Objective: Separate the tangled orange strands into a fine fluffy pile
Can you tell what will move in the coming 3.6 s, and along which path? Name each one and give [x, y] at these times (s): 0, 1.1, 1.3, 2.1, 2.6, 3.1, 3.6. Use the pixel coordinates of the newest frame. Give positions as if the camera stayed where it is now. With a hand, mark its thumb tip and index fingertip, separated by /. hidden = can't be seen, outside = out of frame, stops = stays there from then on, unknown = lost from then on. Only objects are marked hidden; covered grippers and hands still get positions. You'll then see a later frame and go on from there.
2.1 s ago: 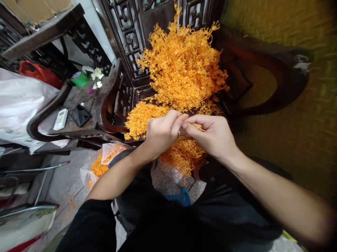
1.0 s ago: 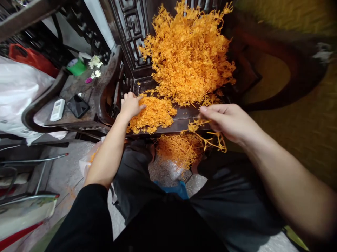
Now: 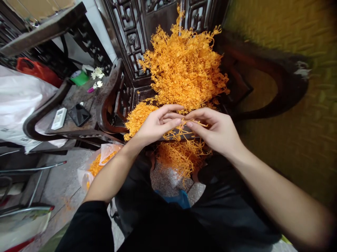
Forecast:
orange branching sprig: [187, 133] [190, 135] [191, 140] [201, 152] [199, 140] [206, 125] [197, 126]
left hand: [184, 122]/[185, 115] [167, 112]/[172, 115] [186, 127]/[180, 128] [157, 97]/[149, 106] [186, 133]/[172, 142] [191, 122]/[185, 125] [205, 120]/[192, 130]
right hand: [185, 123]/[185, 119] [184, 124]/[194, 136] [179, 127]/[192, 138] [176, 145]/[194, 147] [186, 129]/[193, 134] [202, 109]/[205, 118] [193, 113]/[195, 122]

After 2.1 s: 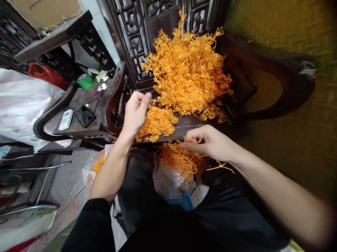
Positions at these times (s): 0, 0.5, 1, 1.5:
orange branching sprig: [203, 153] [201, 141] [208, 126] [199, 127]
left hand: [159, 99]/[152, 107] [188, 134]/[174, 143] [192, 123]/[187, 126] [207, 121]/[194, 130]
right hand: [178, 145]/[196, 148] [187, 130]/[195, 134] [203, 110]/[207, 119] [194, 114]/[197, 123]

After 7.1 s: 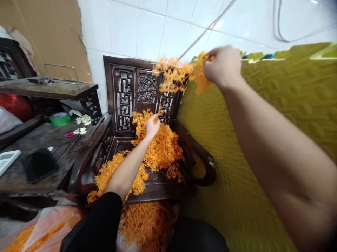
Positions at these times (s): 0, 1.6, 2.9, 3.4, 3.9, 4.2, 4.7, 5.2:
orange branching sprig: [182, 73] [154, 173] [168, 197] [171, 211] [174, 208] [172, 210] [171, 214] [174, 212]
left hand: [163, 123]/[160, 116] [160, 183]/[170, 194] [167, 201]/[163, 188] [166, 189]/[164, 190] [165, 196]/[159, 183] [161, 192]/[164, 194] [167, 193]/[161, 196] [166, 192]/[165, 187]
right hand: [209, 59]/[207, 66] [179, 173]/[178, 171] [173, 188]/[173, 188] [170, 202]/[177, 204] [174, 193]/[174, 190] [170, 197]/[169, 192] [167, 204]/[166, 209] [173, 195]/[172, 198]

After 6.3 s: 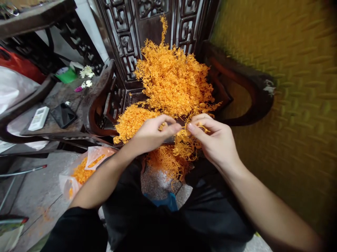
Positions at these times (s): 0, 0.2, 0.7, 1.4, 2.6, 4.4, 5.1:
orange branching sprig: [186, 143] [184, 142] [199, 138] [184, 142] hidden [196, 138] [187, 141]
left hand: [181, 125]/[176, 127] [185, 136]/[177, 139] [179, 135]/[171, 146] [181, 132]/[180, 137] [139, 111]/[139, 113] [130, 106]/[134, 106] [181, 129]/[178, 112]
right hand: [186, 126]/[188, 131] [182, 127]/[183, 127] [210, 110]/[214, 119] [183, 122]/[186, 125] unknown

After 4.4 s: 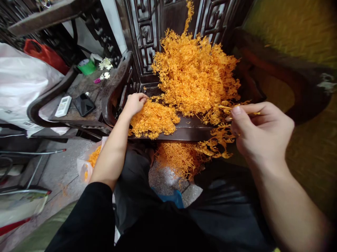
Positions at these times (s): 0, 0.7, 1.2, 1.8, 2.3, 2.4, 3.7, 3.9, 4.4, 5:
orange branching sprig: [218, 137] [208, 139] [202, 136] [193, 140] [200, 123] [204, 120] [189, 128] [191, 136] [191, 137] [202, 138]
left hand: [145, 99]/[149, 99] [201, 125]/[198, 107] [195, 134]/[196, 136] [183, 112]/[188, 109] [198, 136]/[201, 127] [194, 137]/[192, 131] [201, 125]/[197, 127] [200, 120]/[197, 121] [199, 114]/[192, 116] [202, 128]/[201, 126]
right hand: [231, 109]/[234, 111] [233, 99]/[233, 110] [211, 121]/[208, 125] [192, 138]/[194, 139] [203, 123]/[205, 124] [205, 116]/[211, 123] [191, 133]/[195, 113] [194, 126]/[199, 110] [192, 129]/[195, 133] [206, 124]/[206, 122]

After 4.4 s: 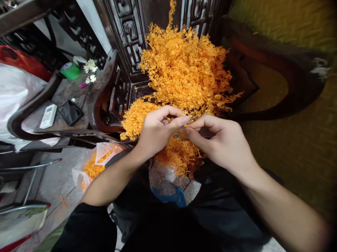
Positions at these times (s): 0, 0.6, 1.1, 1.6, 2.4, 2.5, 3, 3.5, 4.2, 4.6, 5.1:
orange branching sprig: [184, 140] [195, 141] [190, 144] [188, 141] [197, 144] [194, 142] [198, 126] [199, 123] [212, 113] [198, 114] [197, 130]
left hand: [190, 115]/[183, 118] [195, 130]/[194, 127] [204, 130]/[189, 132] [186, 118]/[186, 121] [199, 131]/[187, 138] [197, 128]/[185, 134] [191, 120]/[190, 128] [191, 128]/[186, 127] [150, 108]/[150, 107] [141, 111]/[142, 106] [191, 129]/[192, 109]
right hand: [185, 131]/[189, 136] [199, 126]/[199, 122] [192, 135]/[191, 141] [194, 137]/[197, 143] [192, 134]/[193, 132] [188, 141]/[191, 141] [196, 124]/[199, 128] [208, 108]/[211, 119] [227, 97]/[236, 104] [222, 104]/[228, 111] [236, 108]/[244, 124]

